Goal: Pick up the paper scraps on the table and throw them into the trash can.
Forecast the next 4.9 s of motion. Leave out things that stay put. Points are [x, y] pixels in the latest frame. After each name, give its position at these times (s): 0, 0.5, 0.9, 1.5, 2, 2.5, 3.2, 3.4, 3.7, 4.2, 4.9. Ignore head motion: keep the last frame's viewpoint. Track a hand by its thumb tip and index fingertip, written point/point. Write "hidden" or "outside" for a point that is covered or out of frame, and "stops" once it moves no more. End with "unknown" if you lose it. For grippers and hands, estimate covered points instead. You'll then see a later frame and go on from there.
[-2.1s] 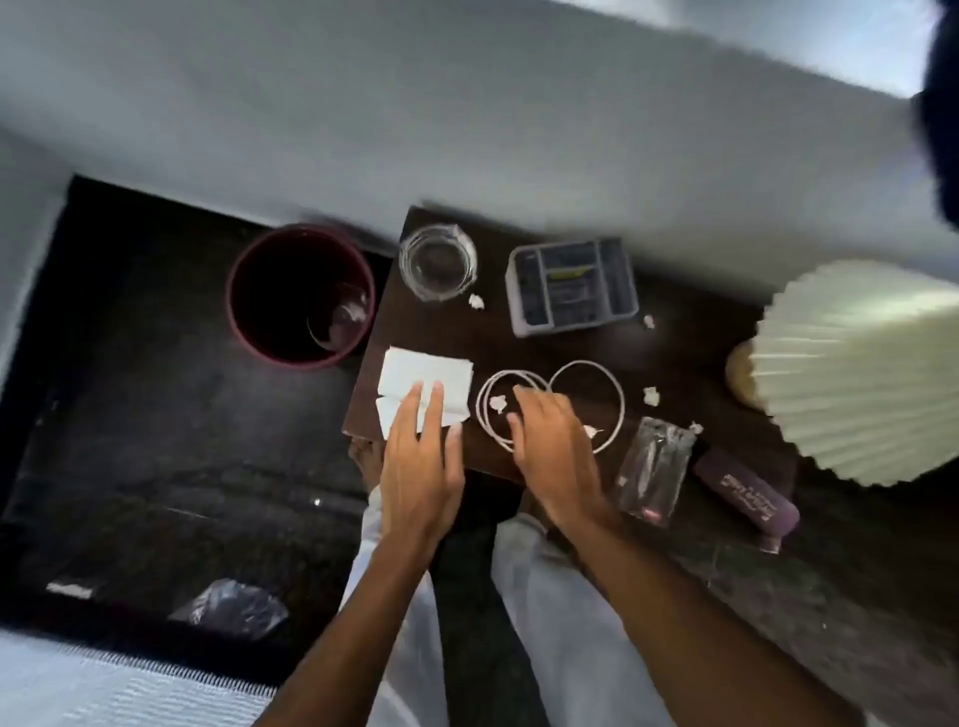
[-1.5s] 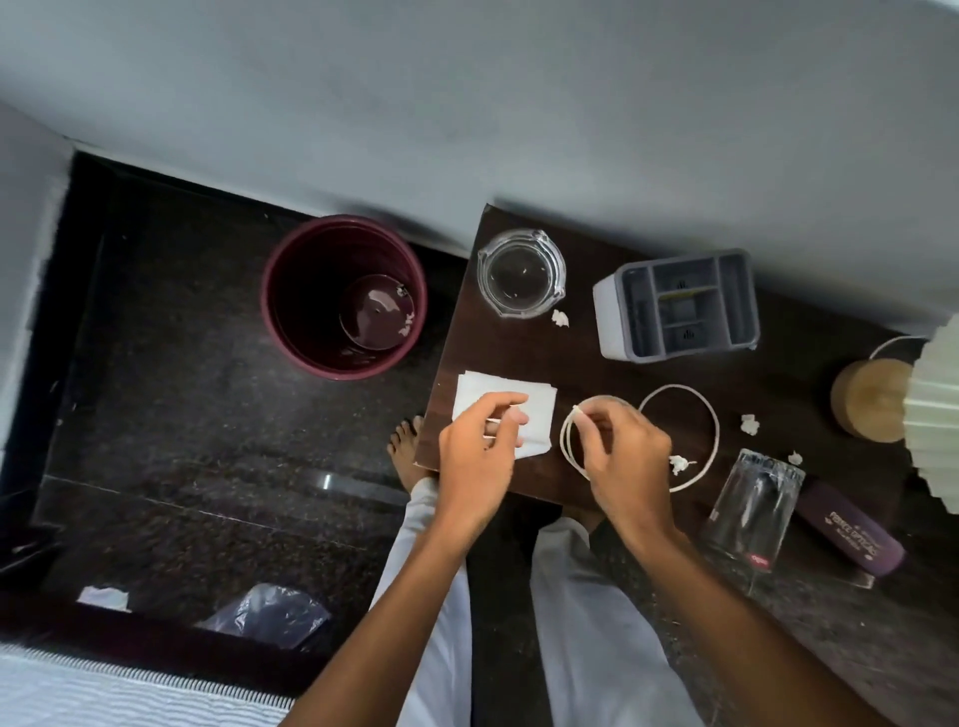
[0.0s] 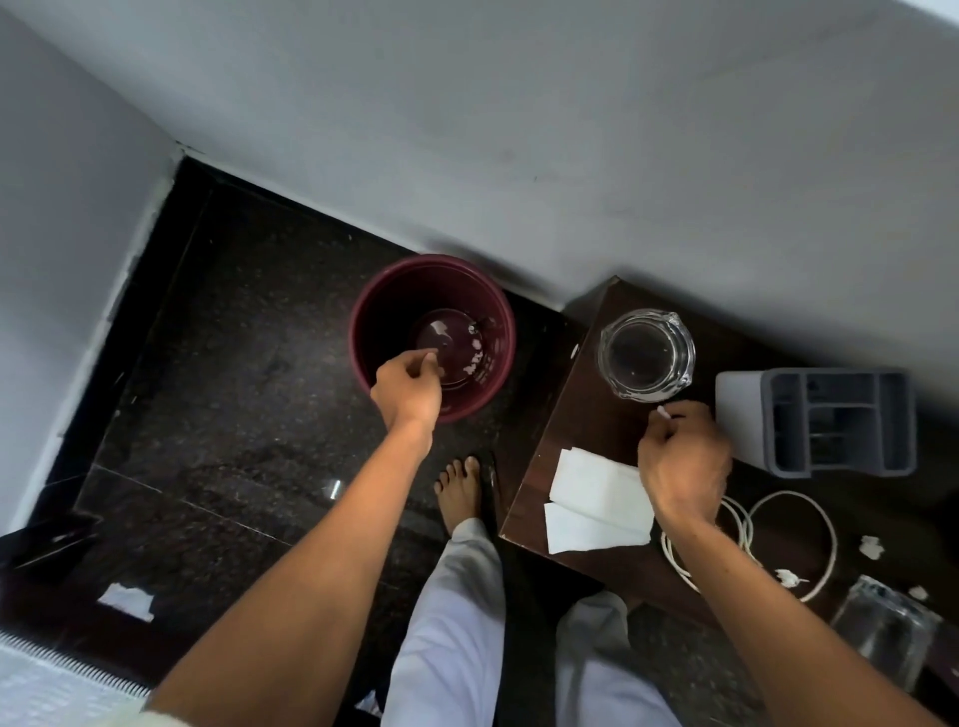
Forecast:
small white paper scrap: [664, 412] [624, 451] hidden hidden hidden hidden hidden hidden hidden hidden hidden
small white paper scrap: [788, 577] [788, 577] [788, 577] [788, 577] [788, 577] [788, 577] [786, 575] [784, 573] [783, 557] [702, 522] [543, 417]
left hand: [427, 357]/[439, 352] [554, 428]/[565, 416] [598, 444]/[600, 435] [463, 379]/[466, 373] [446, 362]/[455, 358] [635, 468]/[649, 467] [717, 561]/[733, 561] [712, 561]/[730, 559] [726, 563]/[740, 560] [705, 530]/[710, 518] [547, 426]/[541, 418]
right hand: [662, 416]/[662, 416] [623, 450]/[623, 450] [599, 459]/[604, 433] [570, 452]/[589, 415] [584, 467]/[608, 430] [726, 563]/[742, 538] [792, 595]/[797, 578] [794, 577]/[794, 570] [795, 564]/[795, 564] [720, 535]/[717, 523] [598, 462]/[601, 440]

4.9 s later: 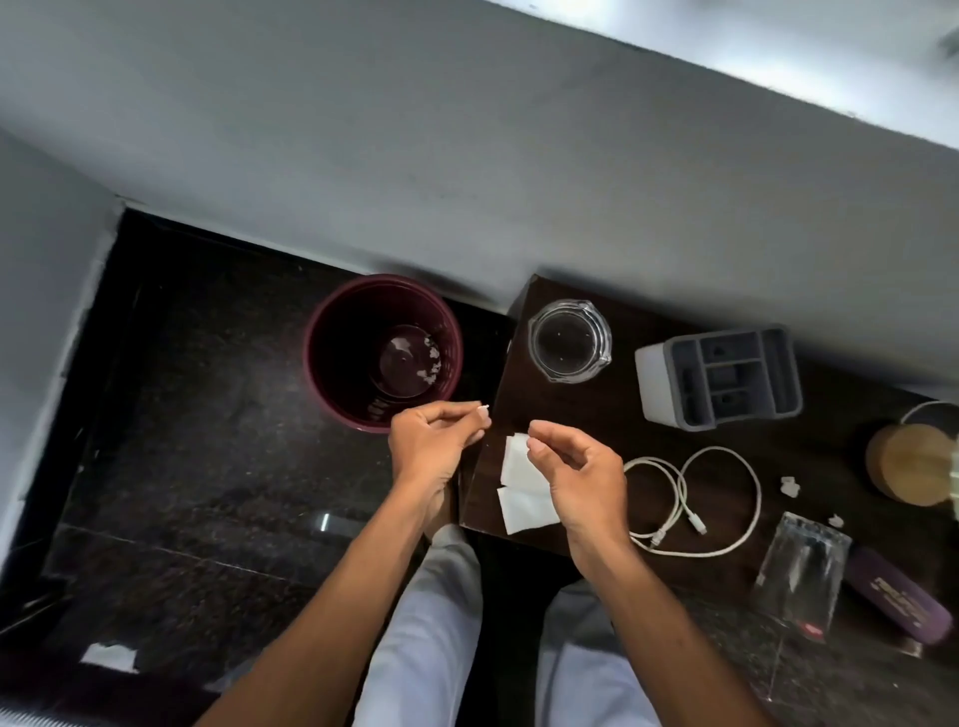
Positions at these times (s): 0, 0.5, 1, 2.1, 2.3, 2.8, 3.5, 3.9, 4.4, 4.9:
small white paper scrap: [484, 409] [402, 363] hidden hidden hidden hidden hidden hidden hidden hidden
small white paper scrap: [790, 486] [790, 486] [790, 486] hidden hidden [670, 472] [553, 434] [471, 402] [392, 372] hidden
left hand: [486, 416]/[480, 410] [386, 375]/[390, 367] [485, 394]/[498, 386] [693, 473]/[710, 476] [683, 464]/[702, 465] [697, 484]/[703, 470] [559, 438]/[563, 436] [457, 396]/[450, 395] [381, 373]/[381, 369] [361, 362]/[375, 361]
right hand: [532, 441]/[532, 421] [508, 430]/[514, 410] [580, 469]/[597, 436] [808, 478]/[796, 476] [789, 476]/[780, 474] [705, 487]/[715, 479] [615, 469]/[604, 449] [578, 455]/[568, 440] [524, 426]/[515, 416] [517, 425]/[506, 397]

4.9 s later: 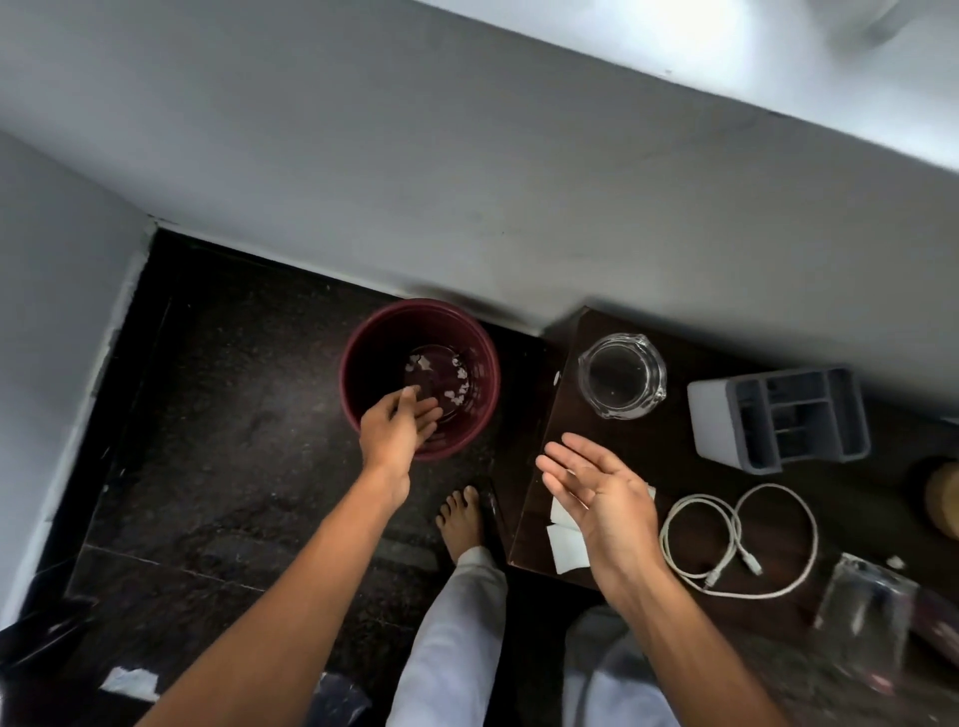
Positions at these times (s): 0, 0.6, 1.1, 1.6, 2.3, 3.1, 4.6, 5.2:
small white paper scrap: [846, 443] [846, 443] [846, 443] [810, 475] [746, 534] hidden hidden hidden
left hand: [407, 394]/[419, 392] [624, 487]/[648, 486] [714, 510]/[727, 508] [713, 513]/[726, 508] [716, 523]/[730, 515] [591, 490]/[580, 477] [643, 488]/[661, 485] [775, 533]/[780, 531]
right hand: [575, 466]/[563, 436] [743, 538]/[731, 519] [864, 479]/[868, 457] [843, 480]/[828, 467] [752, 534]/[760, 518] [595, 512]/[609, 485] [745, 526]/[753, 507] [869, 560]/[885, 548]

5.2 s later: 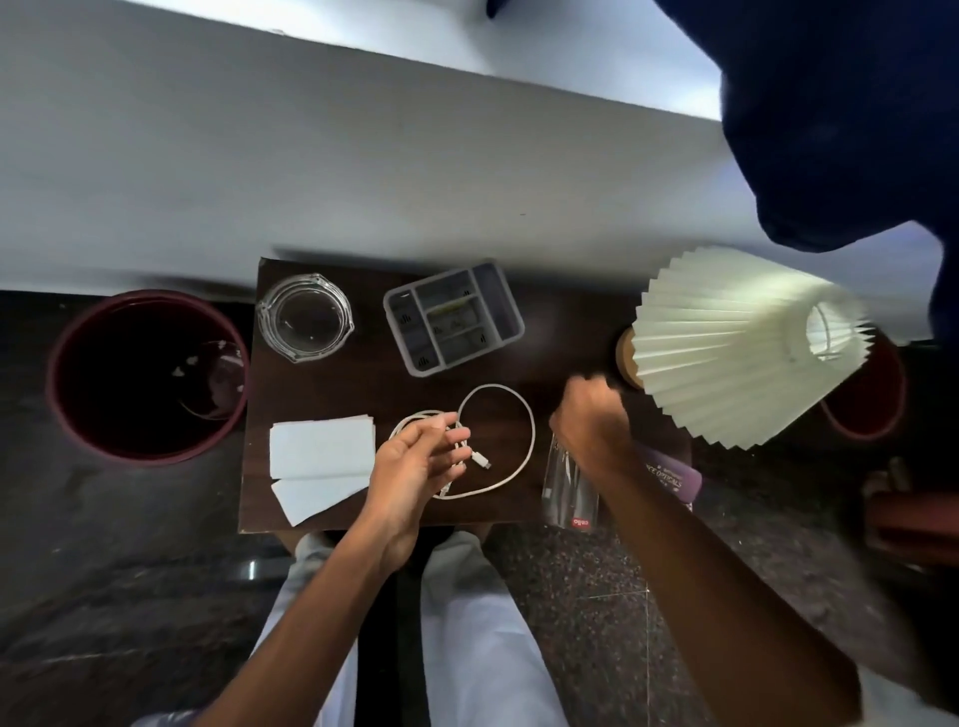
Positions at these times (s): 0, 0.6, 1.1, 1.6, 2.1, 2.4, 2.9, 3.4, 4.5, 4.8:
small white paper scrap: hidden hidden hidden hidden hidden hidden [408, 408] [304, 416] hidden hidden
left hand: [442, 423]/[459, 420] [428, 420]/[445, 416] [425, 419]/[443, 415] [438, 419]/[455, 417] [427, 404]/[445, 399] [420, 401]/[436, 396] [390, 416]/[408, 414] [284, 417]/[298, 423] [119, 394]/[120, 393] [130, 399]/[101, 385]
right hand: [562, 425]/[572, 411] [570, 402]/[586, 390] [593, 399]/[571, 392] [588, 407]/[603, 404] [581, 394]/[586, 391] [532, 379]/[535, 378] [409, 415]/[421, 400] [288, 423]/[296, 408] [191, 429]/[191, 412] [224, 435]/[223, 421]

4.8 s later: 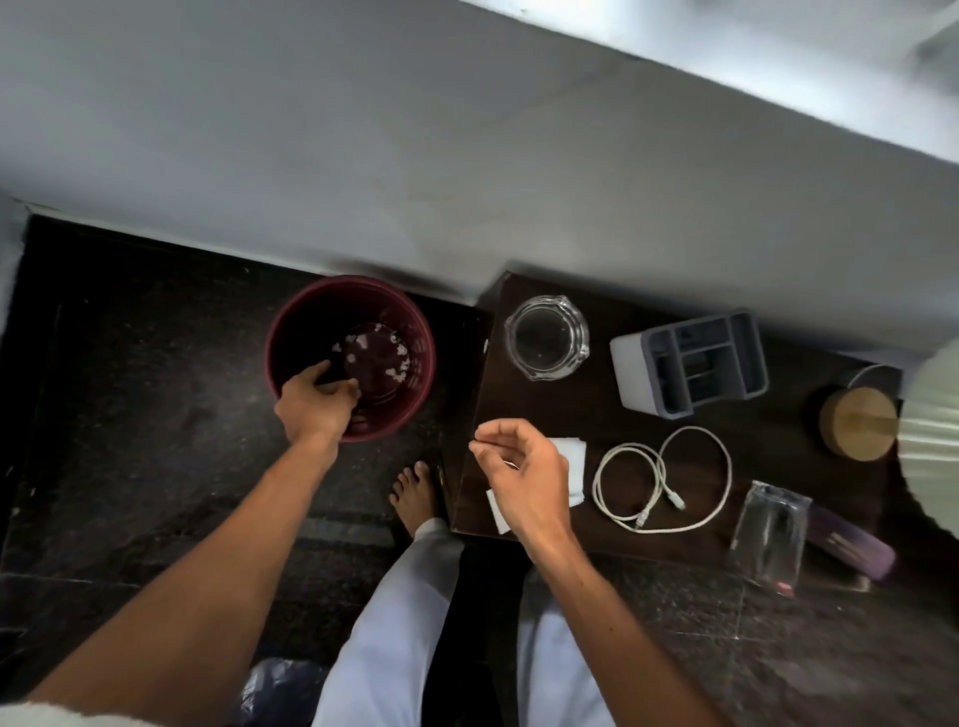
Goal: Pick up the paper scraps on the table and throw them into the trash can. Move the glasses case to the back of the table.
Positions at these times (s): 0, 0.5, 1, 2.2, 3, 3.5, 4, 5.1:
purple glasses case: [848, 543] [848, 543] [848, 543] [834, 536] [794, 476] [782, 462] [796, 436] [792, 368]
left hand: [355, 384]/[325, 365] [501, 415]/[504, 395] [681, 469]/[692, 456] [839, 525]/[855, 523] [762, 455]/[729, 450] [744, 449]/[717, 447] [760, 429]/[728, 410] [770, 394]/[717, 348]
right hand: [479, 445]/[480, 432] [601, 470]/[612, 447] [732, 503]/[748, 476] [844, 569]/[863, 526] [827, 510]/[863, 469] [831, 475]/[847, 455] [831, 456]/[839, 444] unknown

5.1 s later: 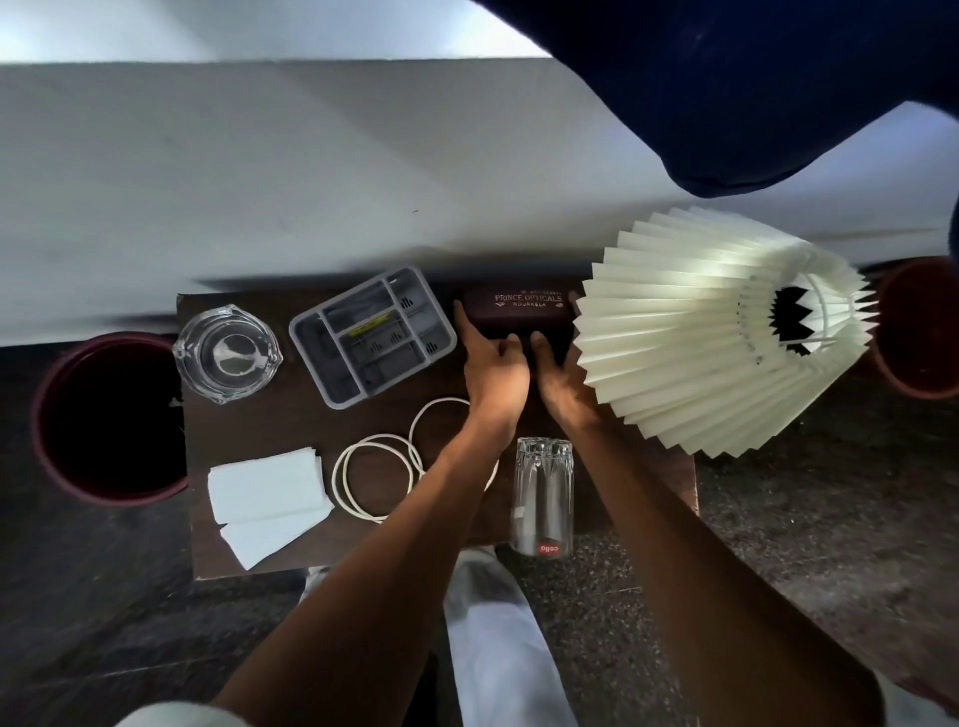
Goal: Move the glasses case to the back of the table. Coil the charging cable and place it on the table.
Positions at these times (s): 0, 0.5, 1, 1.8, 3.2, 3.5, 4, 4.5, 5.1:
white charging cable: [411, 463] [411, 463] [411, 463] [411, 463] outside hidden hidden hidden hidden
left hand: [510, 339]/[449, 306] [511, 346]/[442, 316] [518, 372]/[458, 316] [295, 536]/[306, 525] unknown

